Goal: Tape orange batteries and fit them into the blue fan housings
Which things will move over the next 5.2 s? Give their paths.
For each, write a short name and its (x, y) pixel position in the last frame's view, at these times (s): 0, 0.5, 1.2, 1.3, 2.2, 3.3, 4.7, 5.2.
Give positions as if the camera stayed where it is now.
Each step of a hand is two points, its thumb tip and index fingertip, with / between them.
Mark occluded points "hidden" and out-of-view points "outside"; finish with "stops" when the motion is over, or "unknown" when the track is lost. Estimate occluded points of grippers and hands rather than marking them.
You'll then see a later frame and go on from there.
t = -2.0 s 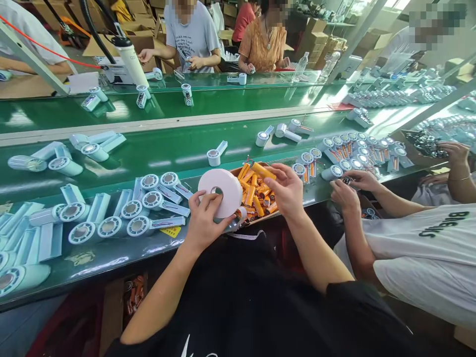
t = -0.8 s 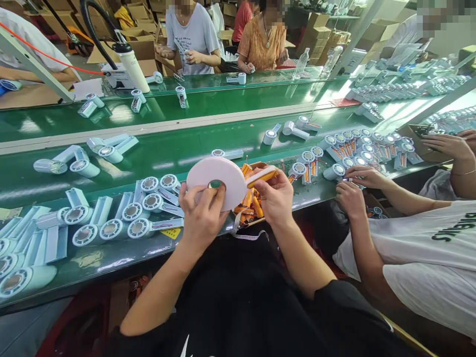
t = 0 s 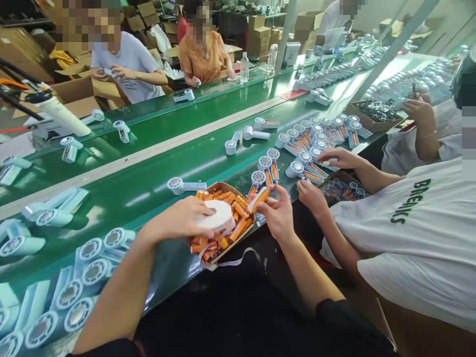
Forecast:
white tape roll: (213, 215) (210, 221) (210, 221) (210, 221) (210, 221) (203, 225) (146, 252) (167, 250)
orange battery: (259, 199) (272, 191) (159, 183) (147, 186) hidden (137, 209) stops
orange battery: hidden hidden hidden hidden hidden hidden (198, 207) (192, 222)
blue fan housing: (184, 185) (184, 185) (145, 201) (147, 200) (151, 198) (123, 210) stops
blue fan housing: (233, 144) (237, 139) (178, 189) stops
left hand: (216, 239)/(213, 227) (245, 148)/(239, 142) (148, 206)/(146, 202) (150, 203)/(148, 200) (159, 192)/(157, 188) (187, 241)/(203, 223) (152, 280)/(143, 261) (164, 281)/(165, 260)
right hand: (257, 207)/(270, 193) (269, 199)/(285, 200) (157, 188)/(160, 177) (147, 191)/(146, 183) (164, 197)/(162, 195) (215, 263)/(222, 265) (198, 224)/(201, 223) (188, 232)/(205, 223)

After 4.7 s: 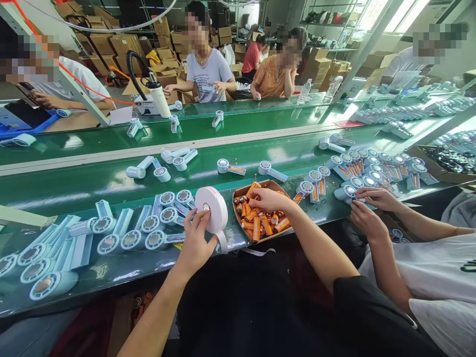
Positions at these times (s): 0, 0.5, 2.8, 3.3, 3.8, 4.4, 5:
white tape roll: (211, 209) (225, 215) (272, 206) stops
orange battery: (252, 190) (267, 193) (330, 165) (287, 153) (286, 157) (325, 130) (329, 159)
blue fan housing: (272, 171) (272, 171) (283, 158) (279, 159) (281, 159) (288, 158) (316, 143)
left hand: (212, 231)/(212, 214) (219, 237)/(227, 219) (278, 165)/(278, 162) (273, 164)/(272, 162) (284, 157)/(280, 156) (288, 157)/(286, 154) (314, 170)/(305, 175)
right hand: (249, 204)/(251, 204) (267, 199)/(274, 198) (320, 165)/(332, 160) (283, 159)/(281, 154) (285, 163)/(284, 159) (316, 135)/(323, 134) (325, 162)/(327, 160)

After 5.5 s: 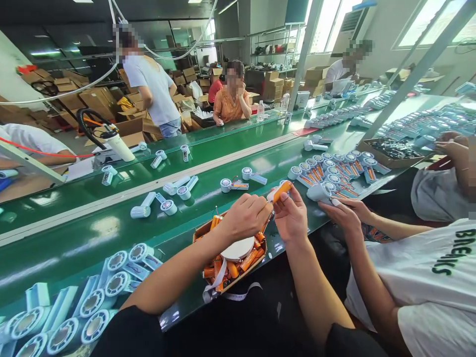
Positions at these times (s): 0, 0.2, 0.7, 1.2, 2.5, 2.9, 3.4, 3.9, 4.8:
orange battery: (281, 192) (283, 175) (272, 168) (271, 173) (272, 173) (278, 173) stops
blue fan housing: (253, 176) (253, 176) (261, 172) (263, 172) (262, 169) (272, 169) stops
blue fan housing: (143, 207) (143, 207) (143, 207) (143, 207) (143, 207) (156, 197) (161, 192) (170, 223) hidden
blue fan housing: (167, 204) (167, 204) (167, 204) (167, 204) (167, 204) (192, 198) (184, 198) (188, 230) (179, 243)
blue fan housing: (176, 185) (176, 185) (176, 185) (176, 185) (176, 185) (176, 185) (197, 181) (207, 181) (222, 182)
blue fan housing: (187, 188) (187, 188) (187, 188) (187, 188) (187, 188) (201, 183) (203, 177) (217, 191) (251, 201)
left hand: (268, 213)/(266, 214) (259, 191)/(257, 193) (263, 176)/(261, 173) (265, 176)/(263, 173) (196, 183)/(194, 173) (198, 204)/(190, 196) (184, 210)/(184, 197) (194, 244)/(193, 227) (218, 188)/(219, 182)
right hand: (281, 194)/(285, 185) (281, 171)/(287, 168) (267, 170)/(269, 165) (270, 174)/(267, 169) (264, 173)/(264, 171) (198, 192)/(196, 179) (195, 194)/(191, 177) (209, 189)/(207, 185) (246, 200)/(244, 203)

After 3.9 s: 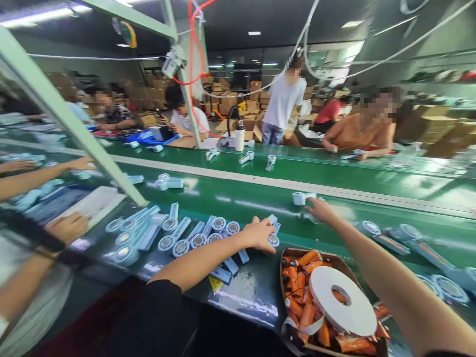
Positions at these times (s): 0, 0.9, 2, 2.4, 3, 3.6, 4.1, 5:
white tape roll: (342, 299) (342, 299) (282, 267) (249, 265) (292, 298) (289, 281) (299, 278) (303, 276)
orange battery: hidden hidden hidden hidden (381, 325) (363, 324) outside (436, 342)
blue fan housing: (269, 221) hidden hidden (260, 239) stops
blue fan housing: (274, 236) (272, 248) stops
blue fan housing: (302, 198) (323, 208) (298, 237) (298, 237) (298, 237) (298, 237) (298, 237) (295, 240)
blue fan housing: (312, 215) (356, 255) stops
left hand: (273, 252)/(274, 235) (313, 212)/(315, 207) (268, 293)/(287, 284) (243, 284)/(253, 269) (271, 313)/(295, 305) (279, 300)/(299, 291) (315, 324)/(306, 285) (295, 245)/(285, 242)
right hand: (304, 208)/(301, 203) (377, 259)/(366, 258) outside unknown

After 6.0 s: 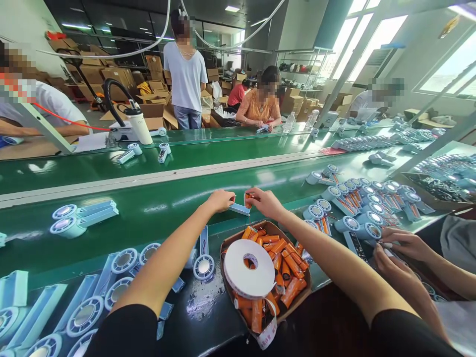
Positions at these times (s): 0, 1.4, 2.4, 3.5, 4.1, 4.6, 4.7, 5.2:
white tape roll: (249, 266) (249, 266) (204, 260) (229, 282) (234, 287) (244, 287) (245, 277) (283, 261)
orange battery: (248, 199) (281, 188) stops
orange battery: hidden hidden hidden (315, 298) (291, 311) (304, 266) (393, 242) (374, 277)
blue fan housing: (236, 207) (242, 196) (274, 191) stops
blue fan housing: (285, 215) (285, 215) (285, 215) (285, 215) (285, 215) (285, 215) (285, 215) (278, 204)
left hand: (235, 206)/(232, 203) (245, 197)/(243, 191) (207, 288)/(205, 269) (218, 305)/(233, 289) (220, 308)/(239, 295) (253, 311)/(251, 286) (252, 310)/(250, 278) (308, 224)/(294, 217)
right hand: (248, 200)/(243, 196) (258, 191)/(252, 192) (279, 255)/(271, 246) (320, 290)/(316, 254) (284, 302)/(269, 274) (318, 258)/(313, 244) (371, 245)/(368, 238) (371, 282)/(372, 267)

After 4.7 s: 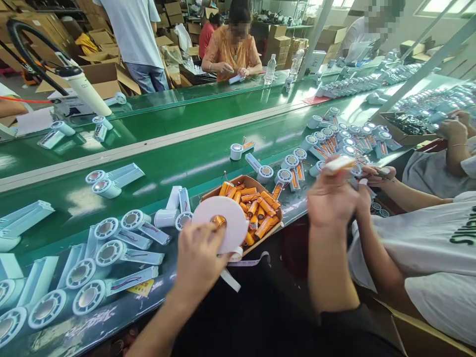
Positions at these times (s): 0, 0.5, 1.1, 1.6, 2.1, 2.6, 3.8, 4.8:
white tape roll: (220, 224) (254, 207) (254, 207) (254, 207) (254, 207) (254, 207) (249, 203) (173, 234)
orange battery: (338, 166) (327, 202) (300, 189) (274, 175) (229, 152) (231, 156) (243, 158) (243, 158)
blue fan housing: (260, 169) (253, 160) (263, 157) (216, 164) (218, 161) (222, 160) (234, 156) (234, 156)
left hand: (228, 246)/(224, 224) (281, 174)/(269, 170) (265, 177)/(267, 162) (203, 172)/(216, 167) (205, 173)/(217, 169) (224, 167)/(222, 164) (240, 229)/(254, 208) (179, 259)/(173, 230)
right hand: (324, 175)/(323, 170) (325, 207)/(329, 196) (302, 193)/(303, 180) (276, 179)/(279, 160) (227, 156)/(225, 146) (233, 162)/(225, 155) (300, 204)/(291, 206) (242, 181)/(250, 175)

